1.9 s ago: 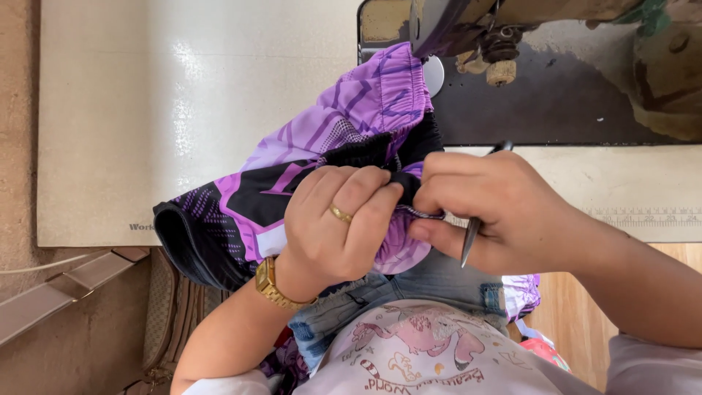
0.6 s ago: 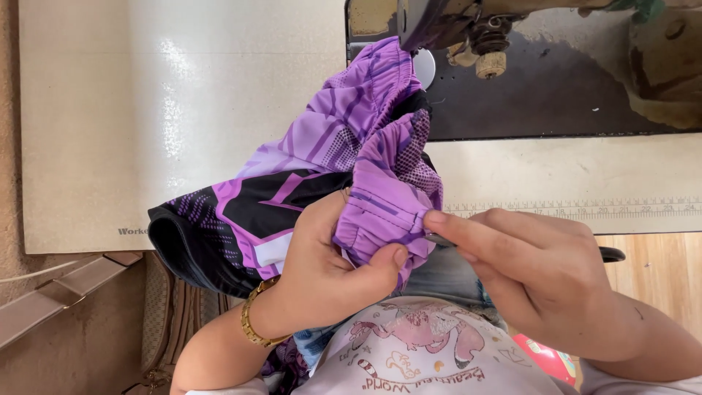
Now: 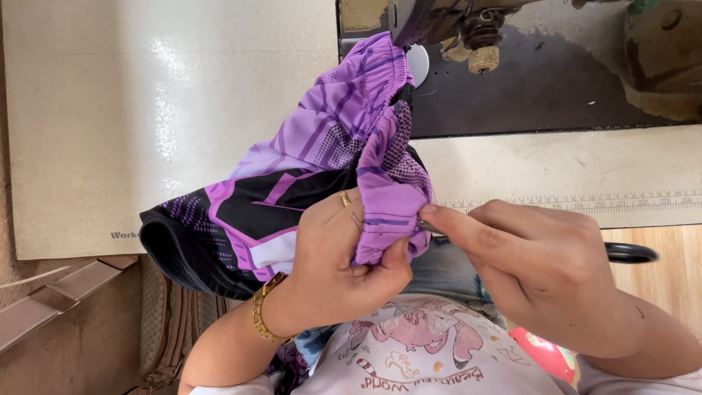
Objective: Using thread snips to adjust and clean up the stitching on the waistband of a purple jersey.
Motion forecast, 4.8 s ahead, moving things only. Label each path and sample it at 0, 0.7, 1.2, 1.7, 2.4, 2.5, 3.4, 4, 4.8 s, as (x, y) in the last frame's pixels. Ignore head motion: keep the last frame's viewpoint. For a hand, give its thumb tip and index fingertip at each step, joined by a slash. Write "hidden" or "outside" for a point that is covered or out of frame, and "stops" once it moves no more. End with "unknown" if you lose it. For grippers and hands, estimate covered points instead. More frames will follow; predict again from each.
purple and black jersey garment: (324, 167) (323, 165) (325, 164) (324, 162) (324, 163) (325, 163) (337, 175) (336, 171) (336, 154)
black-handled scissors: (526, 241) (517, 249) (523, 245) (519, 241) (490, 239) (496, 238) (479, 246) (550, 204) (525, 215)
left hand: (398, 236)/(413, 209) (410, 248)/(408, 235) (409, 235)/(419, 231) (395, 229)/(418, 221) (393, 226)/(407, 231) (393, 224)/(409, 225) (396, 223)/(395, 242) (428, 217)/(403, 248) (409, 214)/(379, 218)
right hand: (480, 227)/(430, 214) (470, 251)/(428, 227) (478, 237)/(437, 217) (477, 234)/(434, 215) (448, 243)/(423, 219) (450, 241)/(423, 218) (451, 250)/(430, 223) (448, 271)/(450, 231) (471, 217)/(428, 187)

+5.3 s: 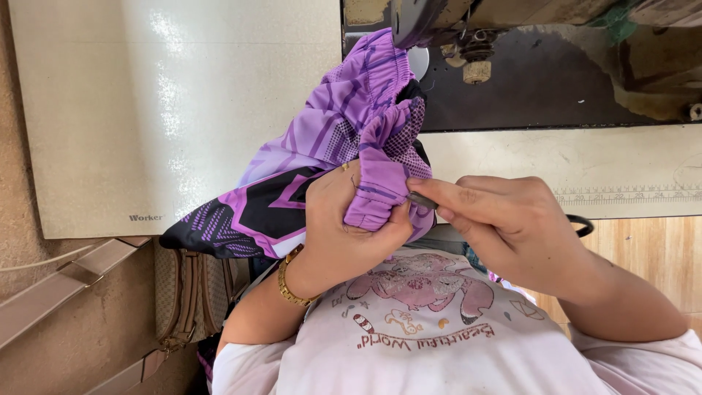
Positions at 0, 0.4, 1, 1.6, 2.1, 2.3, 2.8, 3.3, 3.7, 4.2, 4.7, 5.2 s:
purple and black jersey garment: (338, 148) (342, 144) (345, 145) (342, 145) (341, 146) (344, 146) (346, 144) (347, 147) (345, 146) (356, 148) (362, 148) (365, 147)
black-handled scissors: (494, 214) (476, 222) (476, 220) (489, 226) (468, 219) (471, 220) (477, 225) (483, 219) (487, 218) (493, 187) (475, 195) (501, 188)
left hand: (404, 200)/(395, 193) (408, 208)/(390, 202) (416, 211)/(401, 204) (412, 206)/(400, 199) (411, 208)/(394, 209) (414, 210)/(398, 207) (413, 211)/(394, 209) (405, 207)/(414, 193) (386, 183)/(402, 188) (405, 226)/(409, 162) (410, 222)/(416, 166) (410, 231)/(421, 161)
right hand: (449, 207)/(418, 182) (443, 221)/(421, 189) (446, 215)/(428, 190) (451, 216)/(425, 189) (440, 215)/(425, 190) (444, 222)/(428, 191) (446, 224)/(425, 195) (442, 212)/(435, 193) (472, 210)/(459, 214) (448, 182)/(456, 188) (426, 198)/(451, 198) (447, 186)/(473, 196)

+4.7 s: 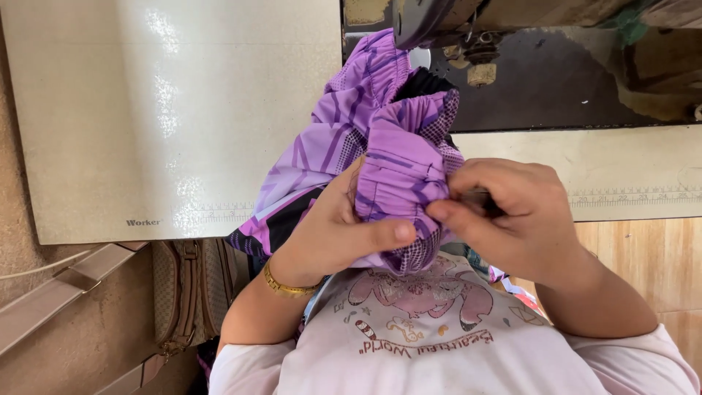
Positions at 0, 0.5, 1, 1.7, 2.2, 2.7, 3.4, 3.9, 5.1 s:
black-handled scissors: (480, 201) (508, 195) (502, 220) (510, 229) (510, 221) (500, 215) (503, 216) (476, 212) (490, 207)
left hand: (414, 231)/(420, 171) (415, 239)/(425, 166) (423, 219)/(419, 196) (424, 214)/(402, 214) (412, 198)/(418, 182) (410, 197)/(413, 178) (408, 205)/(413, 178) (411, 205)/(413, 193) (418, 208)/(404, 211)
right hand: (430, 204)/(455, 204) (452, 192)/(479, 203) (438, 222)/(460, 219) (481, 222)/(445, 190) (469, 209)/(435, 182) (458, 205)/(431, 179) (460, 214)/(431, 185) (449, 209)/(434, 184) (462, 219)/(436, 188)

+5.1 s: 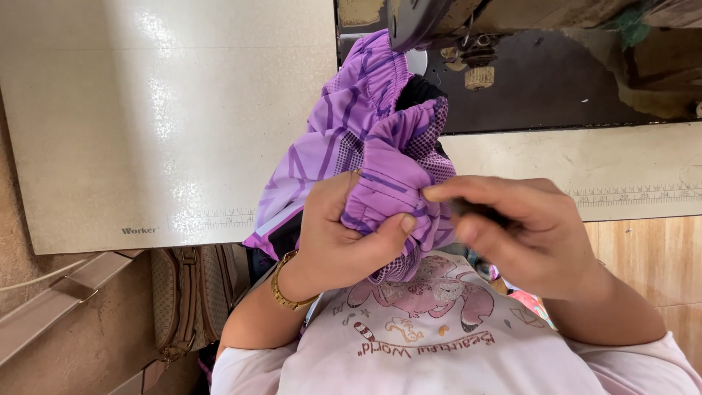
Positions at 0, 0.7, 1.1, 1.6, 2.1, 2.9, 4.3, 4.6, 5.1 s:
black-handled scissors: (488, 214) (494, 209) (480, 199) (516, 218) (507, 207) (515, 194) (496, 215) (489, 210) (503, 190)
left hand: (414, 216)/(400, 219) (403, 196)/(399, 203) (390, 204)/(390, 198) (393, 209)/(394, 193) (411, 207)/(391, 216) (427, 221)/(399, 221) (374, 190)/(403, 192) (345, 192)/(357, 182) (364, 218)/(347, 245)
right hand: (460, 226)/(433, 194) (413, 268)/(437, 245) (483, 202)/(436, 165) (472, 205)/(417, 188) (435, 213)/(427, 192) (488, 191)/(492, 206) (474, 219)/(469, 230) (437, 231)/(440, 209) (432, 211)/(448, 210)

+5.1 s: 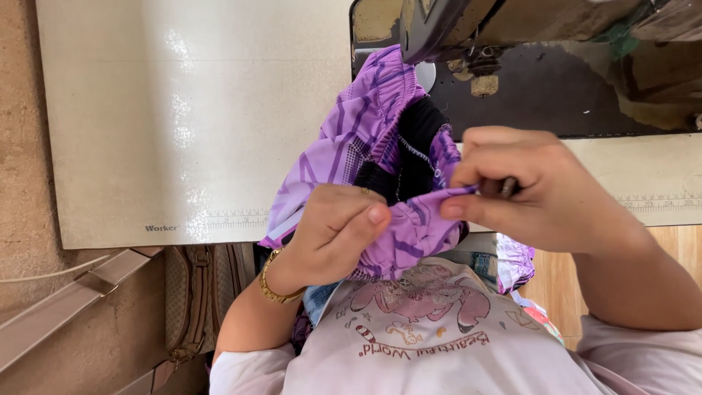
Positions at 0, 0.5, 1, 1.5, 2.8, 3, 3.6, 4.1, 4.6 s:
black-handled scissors: (507, 188) (482, 206) (522, 177) (523, 229) (481, 230) (483, 233) (504, 214) (465, 216) (486, 201)
left hand: (380, 208)/(362, 236) (433, 231)/(398, 233) (426, 220)/(379, 221) (411, 210)/(385, 184) (411, 220)/(401, 193) (438, 226)/(422, 213) (377, 204)/(385, 192) (403, 217)/(397, 226) (364, 139)/(315, 152)
right hand: (441, 207)/(456, 206) (431, 196)/(440, 204) (540, 167)/(460, 109) (485, 219)/(446, 198) (450, 227)/(438, 199) (456, 232)/(436, 203) (465, 197)/(449, 200) (420, 221)/(414, 192) (434, 192)/(444, 184)

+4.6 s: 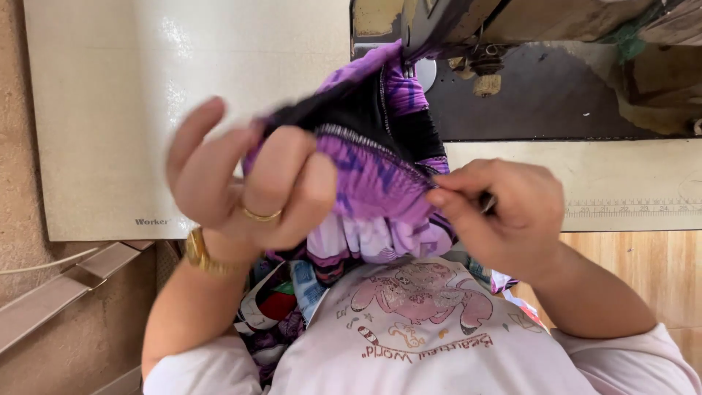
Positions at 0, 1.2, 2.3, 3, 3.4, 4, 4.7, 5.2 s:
purple and black jersey garment: (367, 170) (351, 151) (350, 131) (349, 142) (356, 149) (348, 140) (369, 139) (366, 141)
black-handled scissors: (486, 203) (445, 176) (489, 174) (476, 191) (459, 179) (473, 198) (550, 227) (518, 221)
left hand: (365, 136)/(313, 148) (396, 186)/(385, 203) (393, 156)/(395, 164) (399, 173)/(398, 188) (403, 188)/(402, 196) (412, 194)/(406, 206) (416, 209)/(416, 208) (414, 207)/(416, 220)
right hand: (433, 192)/(444, 184) (408, 178)/(421, 179) (431, 190)/(439, 158) (422, 194)/(417, 187) (424, 183)/(429, 171) (449, 175)/(438, 180) (482, 213)/(448, 184) (475, 220)/(441, 185)

